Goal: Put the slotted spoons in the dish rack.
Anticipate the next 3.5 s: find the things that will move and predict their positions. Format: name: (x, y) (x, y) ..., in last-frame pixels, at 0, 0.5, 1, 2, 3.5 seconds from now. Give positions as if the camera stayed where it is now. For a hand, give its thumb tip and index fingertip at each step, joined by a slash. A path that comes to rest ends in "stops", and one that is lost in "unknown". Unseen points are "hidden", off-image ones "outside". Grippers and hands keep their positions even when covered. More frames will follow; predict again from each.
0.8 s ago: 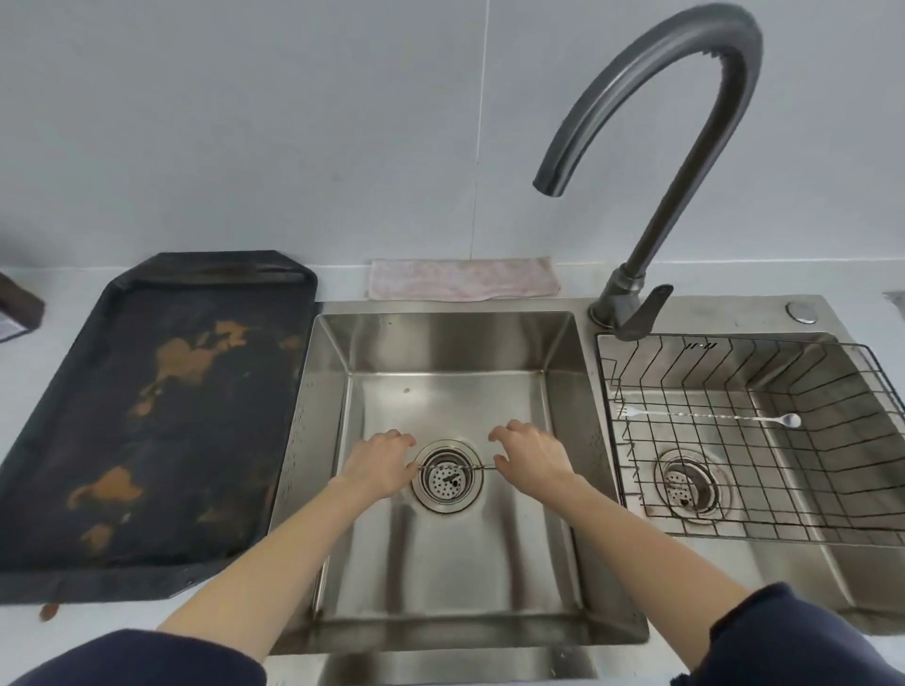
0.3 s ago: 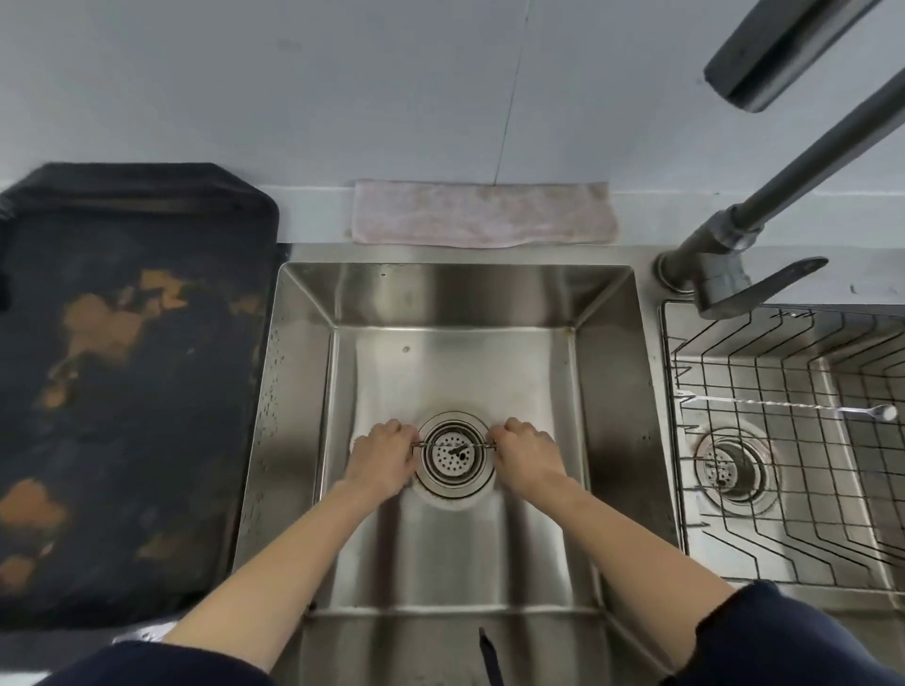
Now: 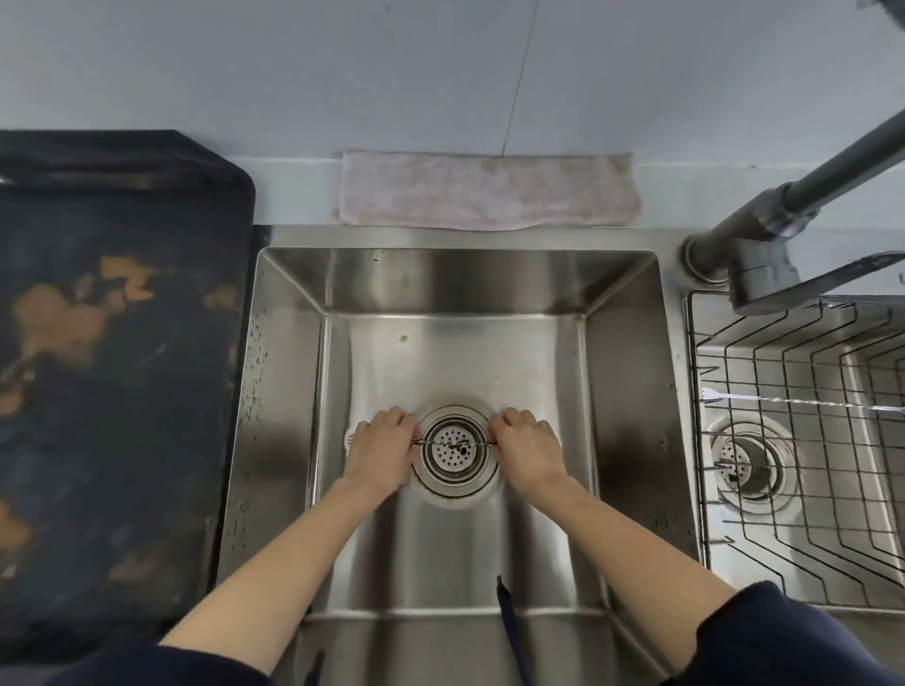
long twisted-handle metal spoon: (451, 444) (454, 441) (458, 439) (799, 543) (834, 483)
left hand: (412, 438)/(416, 424) (410, 426)/(413, 422) (403, 408)/(412, 398) (727, 513)/(726, 484) (763, 469)/(756, 462)
right hand: (506, 443)/(493, 425) (507, 435)/(497, 419) (531, 436)/(515, 413) outside/(869, 507) outside/(874, 467)

